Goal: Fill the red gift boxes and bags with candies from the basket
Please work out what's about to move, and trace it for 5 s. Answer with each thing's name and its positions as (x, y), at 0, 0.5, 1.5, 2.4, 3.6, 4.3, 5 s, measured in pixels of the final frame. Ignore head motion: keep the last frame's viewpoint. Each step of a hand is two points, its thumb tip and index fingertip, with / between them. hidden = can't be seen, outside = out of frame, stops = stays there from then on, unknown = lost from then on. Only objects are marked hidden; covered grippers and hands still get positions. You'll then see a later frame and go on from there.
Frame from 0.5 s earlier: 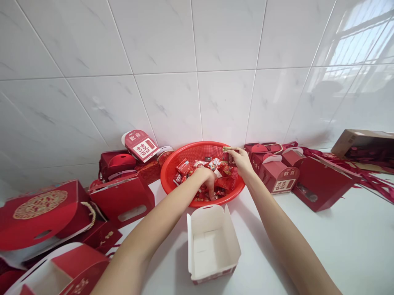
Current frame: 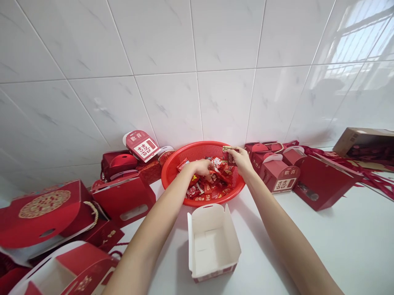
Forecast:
handful of wrapped candies with gold stick: (228, 152) (227, 152) (227, 153) (227, 153) (225, 155) (224, 152) (225, 160)
left hand: (210, 182)/(213, 174) (207, 167)/(213, 161) (195, 175)/(194, 176) (204, 192)/(203, 186) (209, 161)/(211, 157) (216, 159)/(212, 154) (201, 194)/(201, 181)
right hand: (227, 150)/(227, 149) (227, 149)/(228, 150) (227, 150)/(226, 150) (226, 151)/(225, 151) (221, 154)/(221, 152) (217, 153)/(221, 149) (216, 174)/(219, 165)

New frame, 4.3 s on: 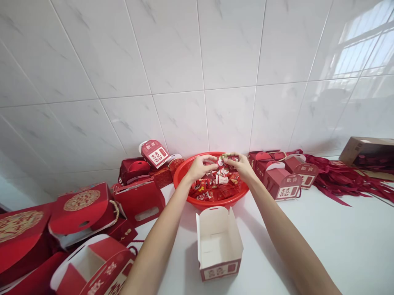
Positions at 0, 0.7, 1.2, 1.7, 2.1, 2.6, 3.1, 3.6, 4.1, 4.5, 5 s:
handful of wrapped candies with gold stick: (228, 160) (229, 166) (232, 164) (231, 171) (226, 195) (218, 246) stops
left hand: (221, 166)/(217, 161) (209, 194)/(208, 183) (196, 178)/(198, 173) (215, 198)/(222, 196) (206, 219)/(208, 220) (184, 181)/(188, 178) (196, 180)/(199, 180) (208, 169)/(208, 165) (201, 194)/(204, 185) (204, 205)/(210, 203) (210, 179)/(215, 179)
right hand: (222, 160)/(225, 157) (221, 176)/(223, 169) (219, 173)/(220, 169) (218, 183)/(216, 178) (213, 212)/(206, 210) (219, 235)/(204, 214) (254, 213)/(238, 187) (266, 221)/(245, 187) (262, 220)/(240, 189) (255, 221)/(235, 192) (252, 217)/(233, 189)

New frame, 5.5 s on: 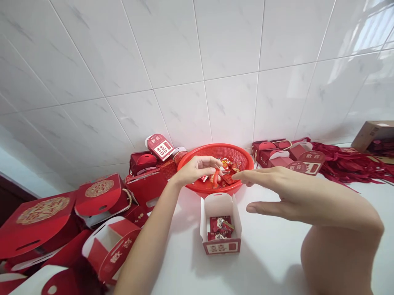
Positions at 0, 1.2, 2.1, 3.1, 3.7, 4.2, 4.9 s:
small red gift box with white interior: (220, 226) (219, 231) (220, 234) (318, 185) (321, 174) stops
small red gift box with cord handle: (112, 248) (112, 248) (112, 248) (112, 248) (112, 248) (183, 231) (205, 228)
left hand: (219, 172)/(223, 168) (208, 213)/(219, 198) (217, 230)/(213, 226) (215, 223)/(222, 209) outside (173, 231)/(194, 216) (200, 209)/(194, 211)
right hand: (246, 205)/(231, 181) (220, 247)/(220, 230) (210, 244)/(217, 213) (270, 182)/(273, 173) (140, 255)/(125, 235) (189, 229)/(184, 229) (207, 228)/(214, 228)

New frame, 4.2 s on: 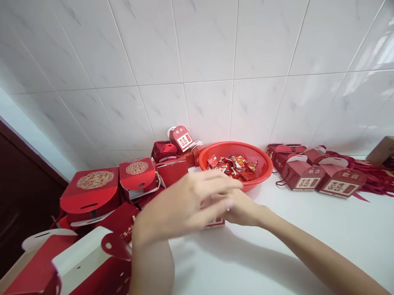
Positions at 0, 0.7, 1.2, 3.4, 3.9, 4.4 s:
small red gift box with cord handle: (212, 213) (233, 213) (233, 220) (235, 213) stops
left hand: (233, 201)/(244, 194) (227, 195)/(222, 197) (218, 215)/(219, 194) unknown
right hand: (218, 211)/(213, 211) (240, 210)/(242, 213) (249, 233)/(249, 214) (240, 162)/(240, 164) stops

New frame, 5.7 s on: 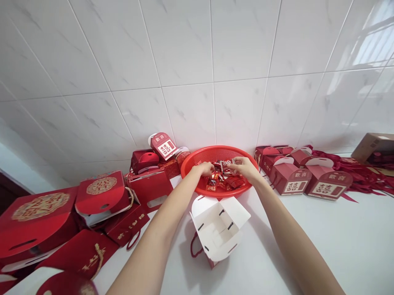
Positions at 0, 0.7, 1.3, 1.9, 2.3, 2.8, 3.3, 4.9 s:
handful of red and white wrapped candies: (228, 166) (229, 160) (231, 157) (237, 157) stops
left hand: (217, 167)/(215, 167) (214, 165)/(218, 161) (227, 161)/(227, 148) (231, 184)/(237, 180) (208, 169)/(211, 167) (218, 181)/(226, 180) (218, 171)/(226, 170) (219, 173)/(225, 173)
right hand: (223, 164)/(232, 165) (227, 157)/(229, 158) (227, 162)/(229, 159) (233, 157)/(234, 157) (233, 157)/(233, 157) (233, 157)/(233, 158) (232, 157)/(232, 158) (235, 154)/(234, 156)

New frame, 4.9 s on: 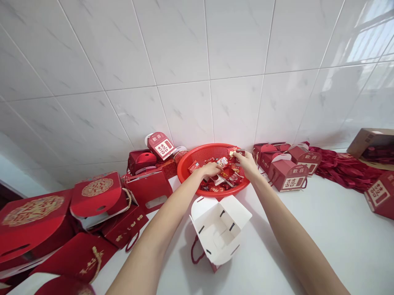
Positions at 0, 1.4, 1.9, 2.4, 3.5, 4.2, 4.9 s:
left hand: (217, 172)/(223, 172) (212, 173)/(213, 170) (221, 181)/(221, 178) (216, 174)/(226, 175) (223, 187)/(230, 185) (228, 180)/(237, 176) (226, 177)/(230, 175)

